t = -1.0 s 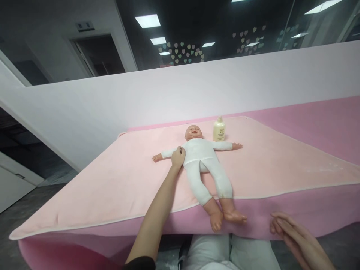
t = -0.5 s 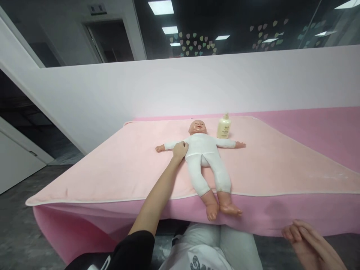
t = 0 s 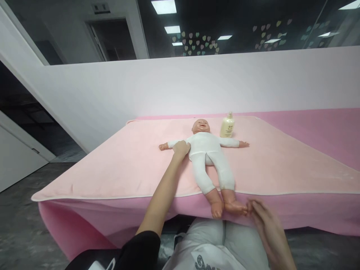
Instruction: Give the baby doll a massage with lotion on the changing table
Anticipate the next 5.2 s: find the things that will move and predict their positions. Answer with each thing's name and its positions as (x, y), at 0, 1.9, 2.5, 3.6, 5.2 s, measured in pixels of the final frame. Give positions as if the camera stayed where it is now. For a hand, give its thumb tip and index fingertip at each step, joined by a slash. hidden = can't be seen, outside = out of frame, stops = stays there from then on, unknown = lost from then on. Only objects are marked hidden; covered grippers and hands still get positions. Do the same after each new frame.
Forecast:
left hand: (188, 143)/(185, 146) (206, 194)/(207, 184) (210, 183)/(211, 173) (209, 186)/(210, 174) (221, 198)/(222, 191)
right hand: (250, 201)/(248, 202) (238, 139)/(235, 140) (232, 135)/(230, 135) (231, 134)/(233, 133) (236, 136)/(235, 134)

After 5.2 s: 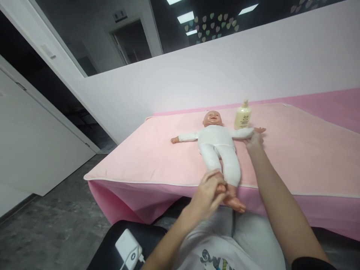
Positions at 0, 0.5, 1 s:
left hand: (225, 191)/(226, 184) (216, 150)/(215, 147) (214, 162)/(214, 157)
right hand: (253, 127)/(252, 125) (224, 132)/(227, 125) (246, 126)/(247, 123)

